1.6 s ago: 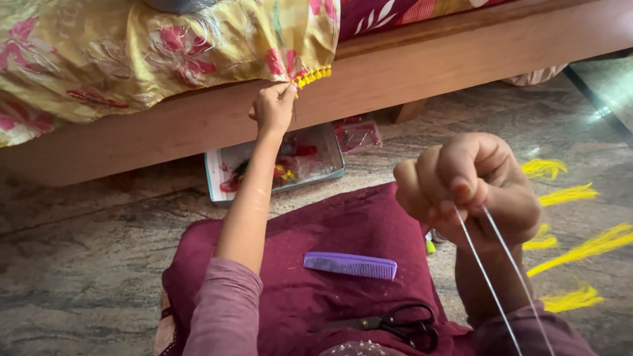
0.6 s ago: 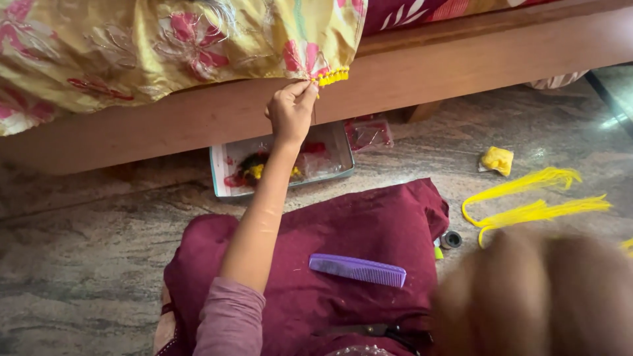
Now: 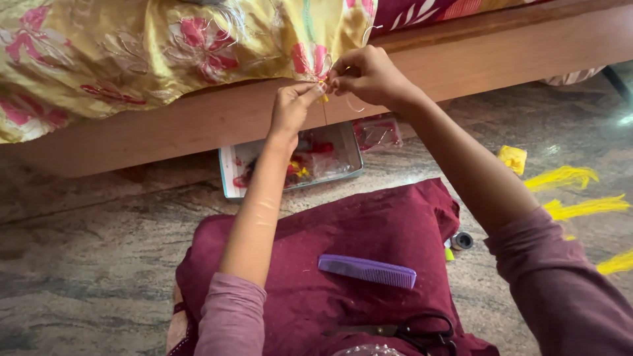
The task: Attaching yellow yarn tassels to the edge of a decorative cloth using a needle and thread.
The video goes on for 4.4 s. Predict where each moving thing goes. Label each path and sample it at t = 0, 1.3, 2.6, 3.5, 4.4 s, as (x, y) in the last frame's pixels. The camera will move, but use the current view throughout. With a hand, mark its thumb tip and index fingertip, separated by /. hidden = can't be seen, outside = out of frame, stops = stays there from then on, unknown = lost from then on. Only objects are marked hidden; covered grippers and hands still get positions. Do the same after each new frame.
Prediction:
white sewing thread with needle: (346, 97) (324, 83) (314, 88) (295, 77) (323, 87)
left hand: (322, 87)/(328, 92) (325, 89)/(326, 91) (311, 92)/(311, 89) (309, 90)/(307, 88) (312, 92)/(314, 89)
right hand: (335, 80)/(334, 80) (334, 62)/(334, 69) (316, 95)/(311, 87) (289, 61)/(298, 66) (335, 86)/(328, 86)

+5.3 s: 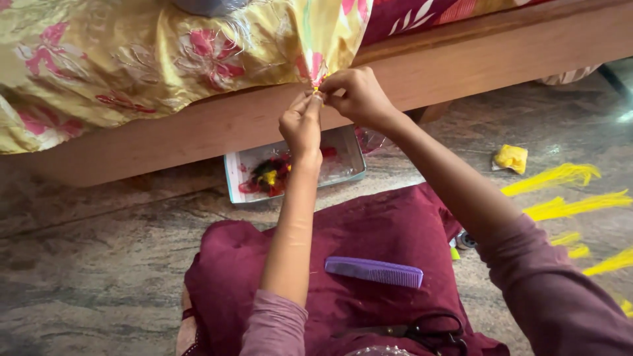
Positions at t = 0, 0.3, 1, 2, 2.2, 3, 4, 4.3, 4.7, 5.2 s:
white sewing thread with needle: (322, 90) (328, 97) (333, 94) (329, 100) (331, 103) (334, 93) (330, 90) (331, 91) (329, 91) (342, 91)
left hand: (316, 96)/(323, 93) (321, 99)/(324, 98) (326, 95)/(328, 101) (323, 85)/(324, 80) (322, 84)/(320, 83) (330, 87)/(325, 89) (321, 84)/(325, 88) (325, 87)/(328, 89) (320, 84)/(318, 90) (338, 87)/(335, 85)
right hand: (326, 94)/(319, 88) (336, 101)/(332, 96) (337, 91)/(336, 90) (336, 79)/(331, 84) (341, 82)/(336, 86) (335, 89)/(333, 83) (328, 97)/(334, 74) (340, 89)/(339, 85) (347, 86)/(348, 85) (349, 82)/(350, 81)

